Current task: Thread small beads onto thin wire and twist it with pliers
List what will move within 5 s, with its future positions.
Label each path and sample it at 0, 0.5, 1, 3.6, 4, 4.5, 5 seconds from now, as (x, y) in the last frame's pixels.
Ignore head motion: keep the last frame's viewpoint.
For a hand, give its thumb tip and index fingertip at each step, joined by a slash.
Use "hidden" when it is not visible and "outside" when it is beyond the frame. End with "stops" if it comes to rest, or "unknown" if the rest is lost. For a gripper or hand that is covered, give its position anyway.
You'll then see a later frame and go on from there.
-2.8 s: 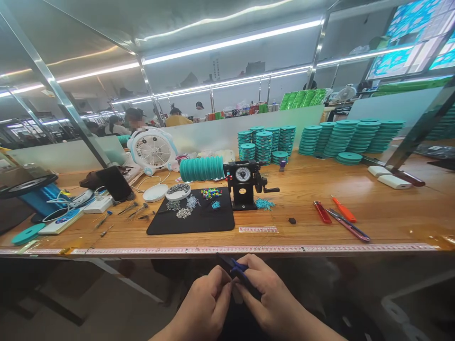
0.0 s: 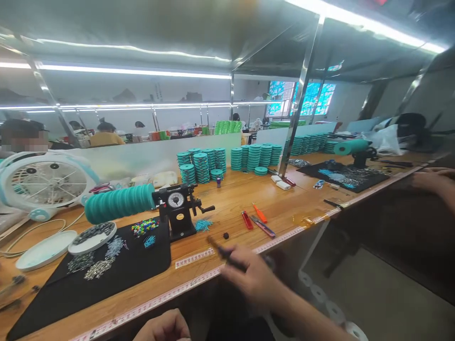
blue-handled black pliers: (226, 256) (267, 208) (278, 217) stops
thin dark wire: hidden hidden (175, 288) (137, 314) outside outside outside
right hand: (227, 267)/(225, 267) (258, 212)/(259, 214) (165, 308)/(175, 317) (130, 326)/outside (137, 337)/outside outside outside

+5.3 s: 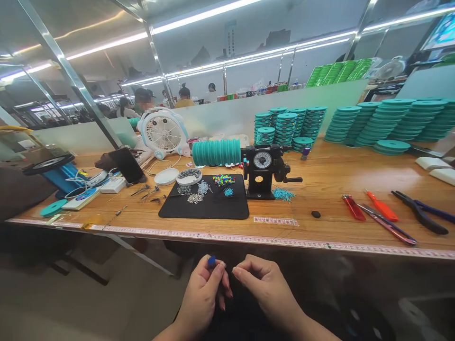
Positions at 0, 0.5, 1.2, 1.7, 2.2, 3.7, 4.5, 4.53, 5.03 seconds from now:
small needle with blue tab: (212, 262) (217, 264) (218, 263) (219, 267) (213, 269) (221, 266) (219, 268) (219, 268) (228, 262)
thin dark wire: (230, 271) (234, 271) (234, 270) (234, 270) (231, 272) (233, 281) (233, 284) stops
left hand: (226, 261)/(224, 271) (230, 265)/(227, 273) (229, 265)/(227, 273) (228, 269)/(226, 279) (229, 268)/(227, 278) (232, 274)/(227, 283) (236, 275)/(237, 289) (235, 274)/(238, 287) (227, 285)/(235, 269)
right hand: (235, 266)/(238, 285) (239, 270)/(246, 281) (240, 266)/(246, 274) (239, 266)/(244, 274) (231, 270)/(231, 285) (236, 283)/(241, 294) (229, 278)/(240, 299) (229, 278)/(241, 299) (238, 284)/(243, 294)

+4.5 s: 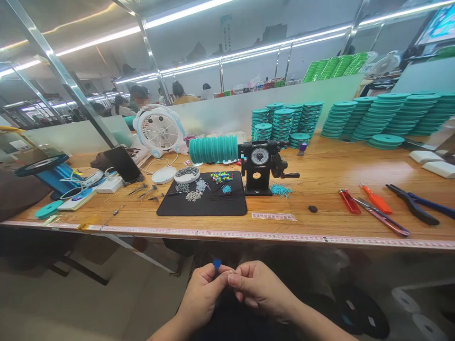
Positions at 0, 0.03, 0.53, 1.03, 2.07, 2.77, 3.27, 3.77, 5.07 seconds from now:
small needle with blue tab: (217, 264) (217, 264) (225, 258) (224, 265) (204, 248) (147, 215) (114, 196) stops
thin dark wire: (232, 279) (232, 279) (232, 281) (232, 287) (237, 284) hidden hidden (226, 267) (226, 267)
left hand: (234, 271)/(236, 284) (233, 270)/(236, 282) (225, 280)/(234, 265) (236, 288)/(229, 283) (219, 262)/(213, 270) (112, 187)/(108, 186) (226, 263)/(227, 257) (220, 255)/(215, 269) (215, 246)/(222, 250)
right hand: (227, 274)/(239, 294) (228, 273)/(239, 293) (237, 279)/(242, 289) (235, 285)/(240, 305) (237, 280)/(249, 302) unknown

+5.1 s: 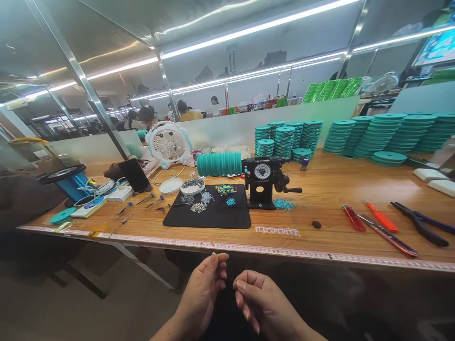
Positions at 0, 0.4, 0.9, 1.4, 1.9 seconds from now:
thin dark wire: (231, 279) (236, 284) (243, 278) (241, 290) (243, 286)
left hand: (220, 258)/(227, 262) (236, 284)/(231, 292) (240, 286)/(245, 290) (248, 295)/(240, 297) (246, 291)/(241, 297)
right hand: (235, 281)/(236, 293) (236, 272)/(233, 283) (242, 265)/(249, 280) (239, 273)/(249, 286) (241, 267)/(249, 280)

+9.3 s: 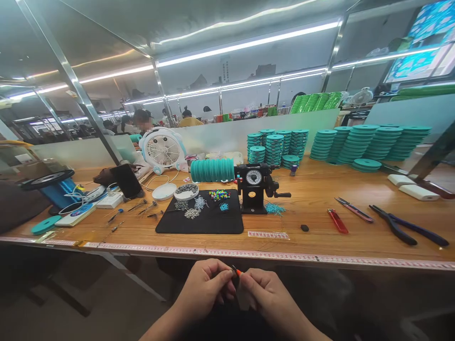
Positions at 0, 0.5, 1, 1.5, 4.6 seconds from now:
blue-handled black pliers: (400, 224) (400, 224) (400, 224) (400, 224) (253, 280)
orange-handled needle tool: (240, 274) (238, 291) (243, 319) (245, 322) (351, 216)
left hand: (235, 268)/(234, 281) (227, 287)/(233, 279) (230, 316)/(232, 327) (231, 315)/(234, 325) (237, 262)/(233, 277)
right hand: (240, 271)/(245, 302) (238, 290)/(249, 320) (250, 326)/(227, 308) (249, 334)/(225, 328) (257, 288)/(258, 304)

